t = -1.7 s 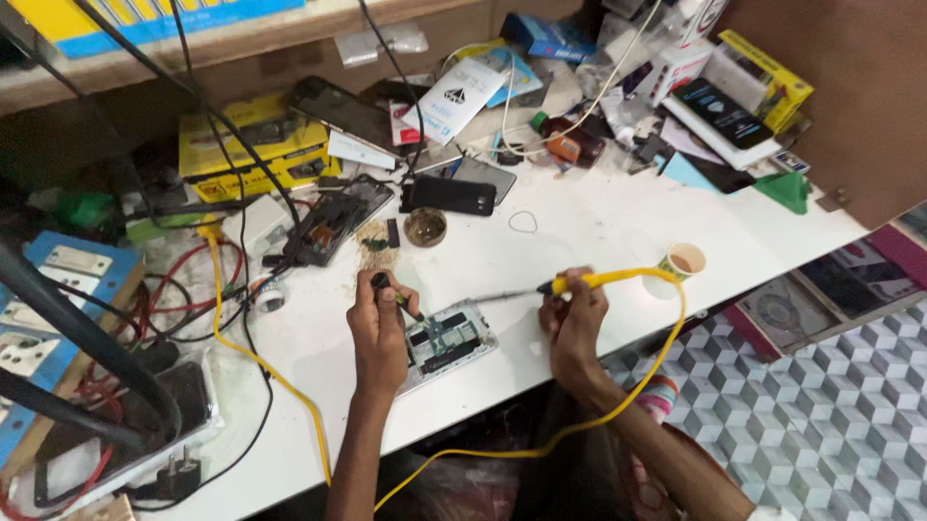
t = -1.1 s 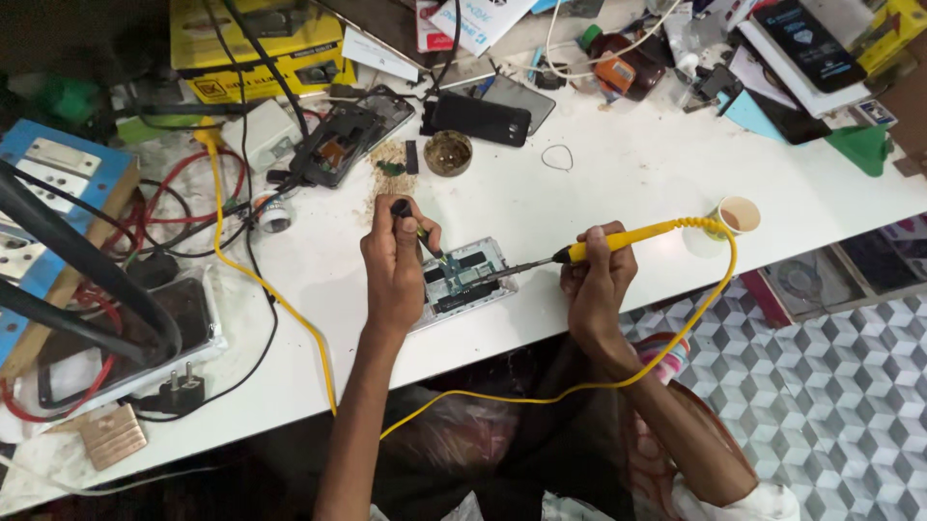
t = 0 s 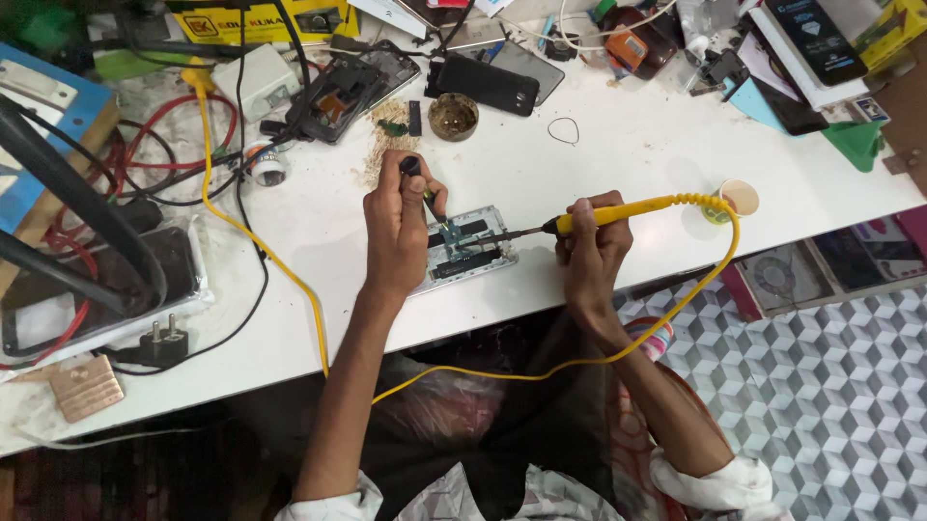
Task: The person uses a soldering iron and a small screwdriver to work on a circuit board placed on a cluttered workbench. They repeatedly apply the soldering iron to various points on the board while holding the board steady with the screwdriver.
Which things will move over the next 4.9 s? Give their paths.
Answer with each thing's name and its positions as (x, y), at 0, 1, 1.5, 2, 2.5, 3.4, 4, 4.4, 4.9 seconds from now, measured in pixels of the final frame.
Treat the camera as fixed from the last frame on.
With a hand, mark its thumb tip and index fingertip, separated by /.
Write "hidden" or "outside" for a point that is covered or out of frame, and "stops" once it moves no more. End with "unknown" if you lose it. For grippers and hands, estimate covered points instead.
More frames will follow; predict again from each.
yellow soldering iron: (574, 221) (562, 198) (531, 127) (525, 140) (523, 143) (581, 232) (575, 235) (574, 241) (567, 252)
right hand: (585, 201)/(578, 216) (567, 175)/(566, 191) (513, 129)/(519, 122) (506, 143)/(514, 133) (507, 149)/(510, 140) (599, 208)/(589, 221) (590, 211)/(580, 227) (590, 216)/(581, 233) (579, 228)/(580, 246)

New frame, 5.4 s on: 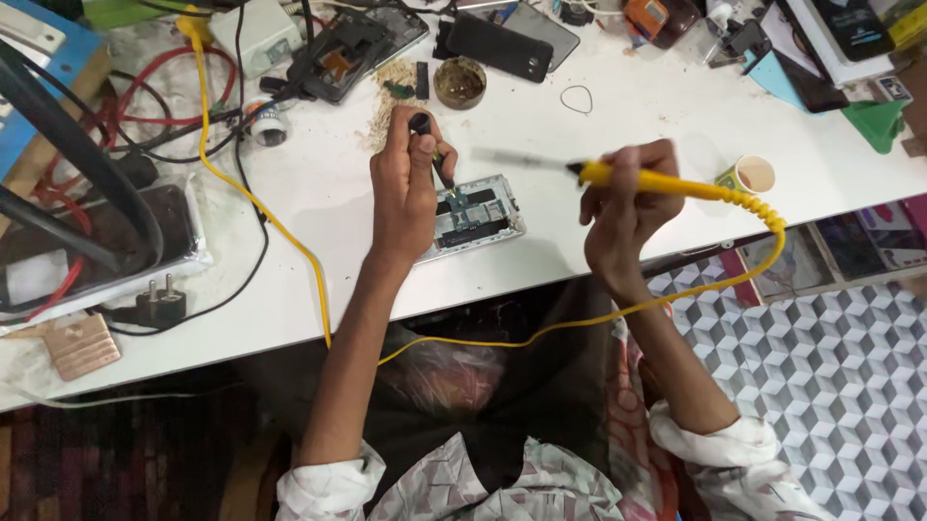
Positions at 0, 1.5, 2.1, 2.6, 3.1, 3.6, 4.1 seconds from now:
yellow soldering iron: (603, 174) (594, 137) (583, 207) (584, 205) (584, 207) (581, 212) (580, 214)
right hand: (631, 148)/(619, 163) (606, 130)/(601, 122) (613, 182)/(590, 199) (612, 181)/(587, 199) (614, 181)/(588, 200) (611, 188)/(588, 203) (608, 197)/(584, 211)

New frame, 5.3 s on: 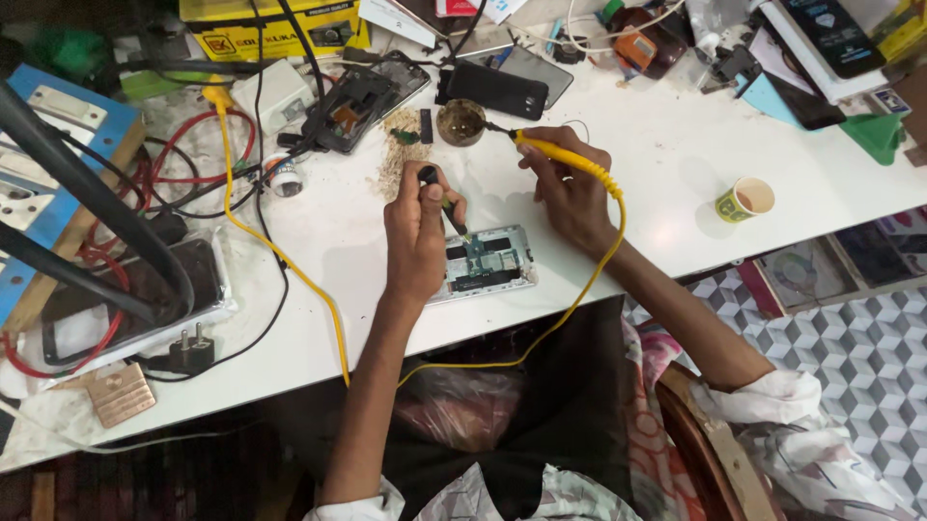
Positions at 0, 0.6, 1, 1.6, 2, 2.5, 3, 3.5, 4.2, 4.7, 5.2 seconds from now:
yellow soldering iron: (539, 146) (568, 145) (606, 174) (588, 216) (582, 219) (583, 222) (584, 224) (555, 196) (546, 177) (539, 144) (533, 148)
right hand: (527, 151)/(525, 138) (559, 157)/(562, 129) (635, 163)/(610, 165) (610, 199)/(596, 210) (605, 199)/(590, 209) (606, 202)/(591, 213) (607, 206)/(590, 218) (554, 167)/(551, 195) (543, 143)/(546, 179) (527, 150)/(522, 137) (527, 158)/(519, 137)

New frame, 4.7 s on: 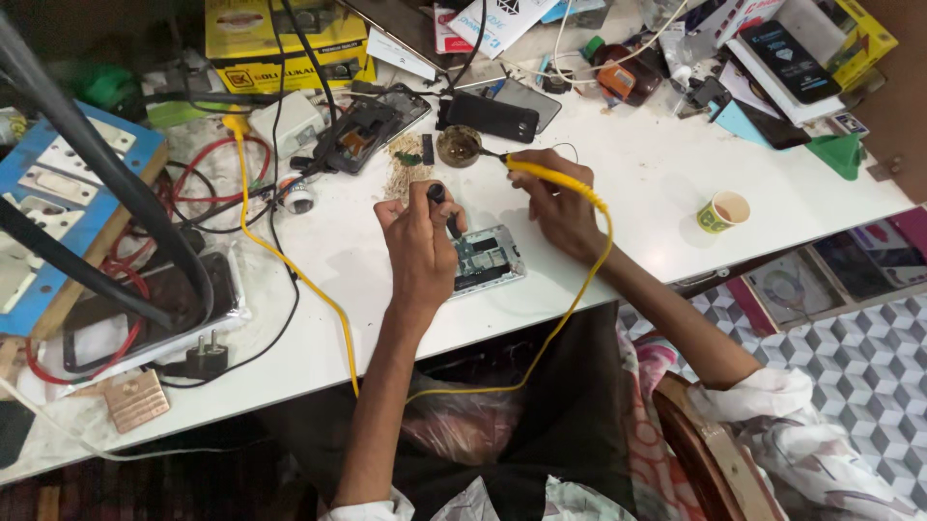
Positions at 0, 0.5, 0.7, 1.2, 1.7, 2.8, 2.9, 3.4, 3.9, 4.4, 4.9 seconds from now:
yellow soldering iron: (527, 168) (522, 172) (532, 181) (615, 191) (618, 225) (583, 226) (582, 227) (582, 228) (577, 219) (561, 217) (544, 224)
right hand: (517, 173)/(512, 162) (517, 180)/(509, 162) (516, 189)/(523, 168) (627, 179)/(608, 183) (633, 209)/(616, 222) (595, 209)/(575, 222) (593, 210)/(573, 224) (590, 212)/(573, 222) (573, 206)/(566, 219) (532, 211)/(539, 225) (518, 218)/(523, 227)

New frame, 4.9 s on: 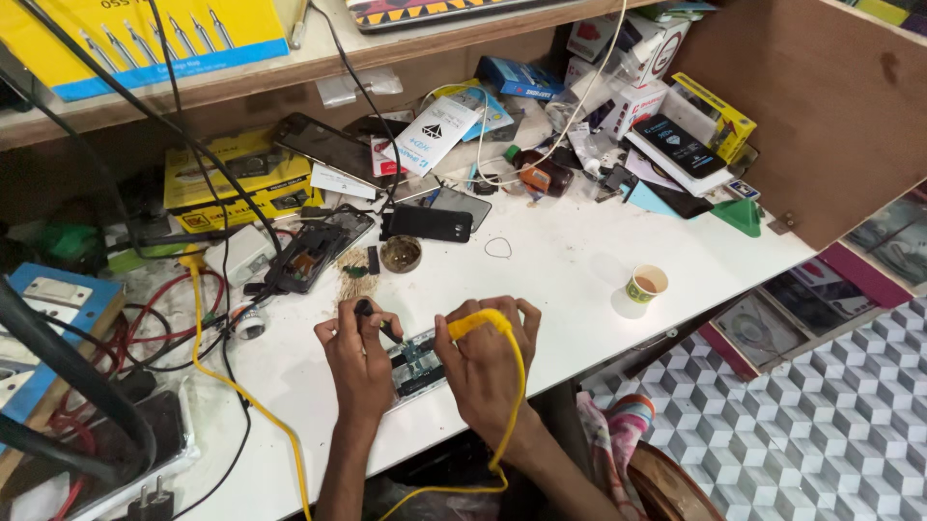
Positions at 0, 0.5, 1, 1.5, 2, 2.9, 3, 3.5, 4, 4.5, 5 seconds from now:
yellow soldering iron: (463, 326) (503, 300) (494, 244) (483, 246) (453, 269) (490, 263) (502, 267) (529, 312) (521, 313) stops
right hand: (438, 324)/(446, 331) (483, 295)/(487, 294) (478, 252)/(482, 237) (481, 247)/(478, 238) (448, 277)/(443, 262) (482, 273)/(482, 255) (498, 273)/(496, 260) (532, 299)/(526, 310) (522, 301)/(514, 311) stops

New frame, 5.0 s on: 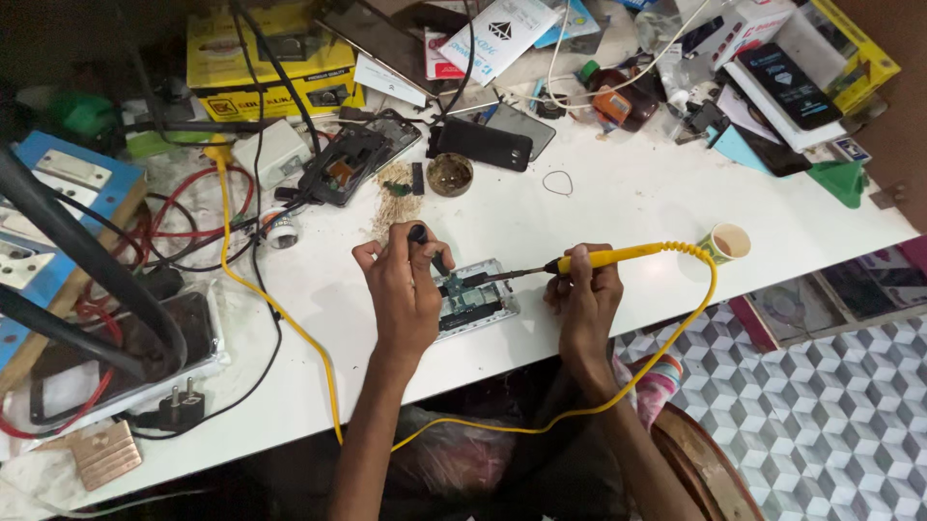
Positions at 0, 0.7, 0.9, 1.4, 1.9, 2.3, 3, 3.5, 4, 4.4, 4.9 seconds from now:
yellow soldering iron: (577, 262) (573, 273) (564, 275) (522, 237) (545, 253) (569, 179) (528, 191) (543, 189) (537, 193) (555, 185) (539, 189)
right hand: (582, 247)/(568, 259) (569, 256)/(568, 264) (559, 261)/(563, 272) (497, 233)/(518, 253) (529, 243)/(536, 261) (555, 187)/(557, 171) (527, 203)/(517, 184) (533, 197)/(529, 174) (533, 206)/(524, 186) (553, 194)/(545, 175) (533, 200)/(526, 176)

